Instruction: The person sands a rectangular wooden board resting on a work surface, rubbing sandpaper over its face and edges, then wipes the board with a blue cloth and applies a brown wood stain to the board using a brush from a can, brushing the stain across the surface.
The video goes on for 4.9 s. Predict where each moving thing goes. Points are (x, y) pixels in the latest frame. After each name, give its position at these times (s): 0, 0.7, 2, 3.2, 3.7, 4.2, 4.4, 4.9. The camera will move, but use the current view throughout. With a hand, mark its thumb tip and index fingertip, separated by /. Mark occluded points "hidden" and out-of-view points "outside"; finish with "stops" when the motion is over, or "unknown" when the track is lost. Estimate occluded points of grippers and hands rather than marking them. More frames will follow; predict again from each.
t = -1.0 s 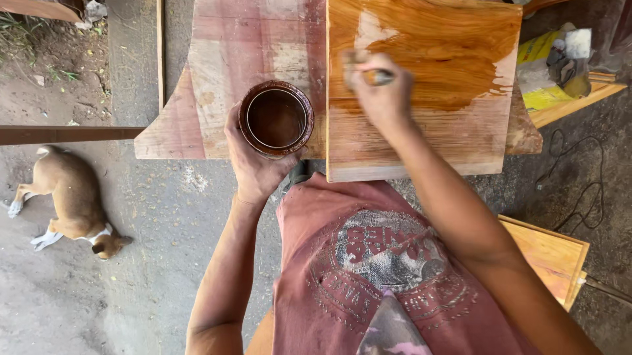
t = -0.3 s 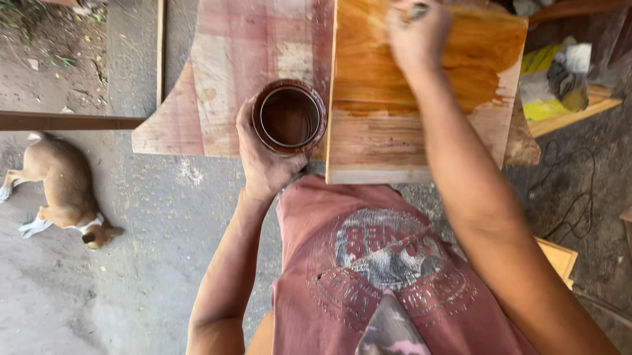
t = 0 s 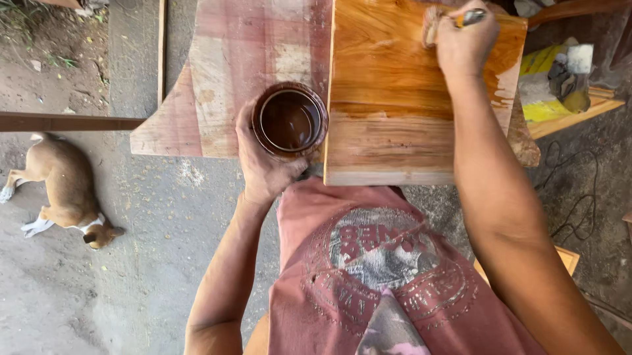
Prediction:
open can of brown wood stain: (290, 119) (304, 122) (329, 135) (364, 132) (366, 132) (379, 141) (379, 140) (363, 136)
paintbrush with yellow and black handle: (452, 22) (397, 140) (391, 171) (516, 90) (516, 162) (485, 150) (473, 146) (479, 190)
left hand: (315, 151)/(254, 102) (319, 151)/(272, 99) (341, 168)/(305, 113) (372, 165)/(344, 104) (381, 164)/(342, 109) (389, 170)/(359, 119) (389, 167)/(357, 116) (372, 173)/(341, 113)
right hand: (418, 17)/(423, 24) (385, 149)/(388, 142) (400, 166)/(404, 166) (511, 90)/(516, 86) (511, 157)/(513, 147) unknown

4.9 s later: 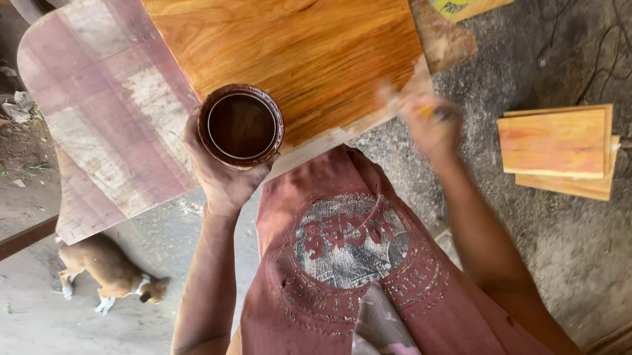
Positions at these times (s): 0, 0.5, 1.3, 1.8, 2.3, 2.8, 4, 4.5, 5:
open can of brown wood stain: (241, 126) (238, 146) (212, 222) (178, 213) (153, 197) (158, 195) (180, 187) (165, 195) (178, 185)
paintbrush with yellow and black handle: (417, 107) (449, 94) (382, 116) (288, 174) (249, 119) (251, 110) (263, 85) (350, 148) (401, 116)
left hand: (275, 156)/(201, 116) (271, 176)/(199, 132) (260, 235)/(177, 226) (220, 228)/(139, 212) (195, 217)/(110, 195) (196, 214)/(109, 191) (212, 209)/(135, 181) (203, 217)/(123, 188) (216, 210)/(141, 173)
right hand: (402, 110)/(404, 111) (434, 88)/(431, 91) (349, 114)/(358, 117) (271, 171)/(276, 169) (245, 133)/(243, 129) (253, 126)/(252, 122) (248, 91)/(250, 91) (344, 155)/(342, 148) (390, 116)/(391, 119)

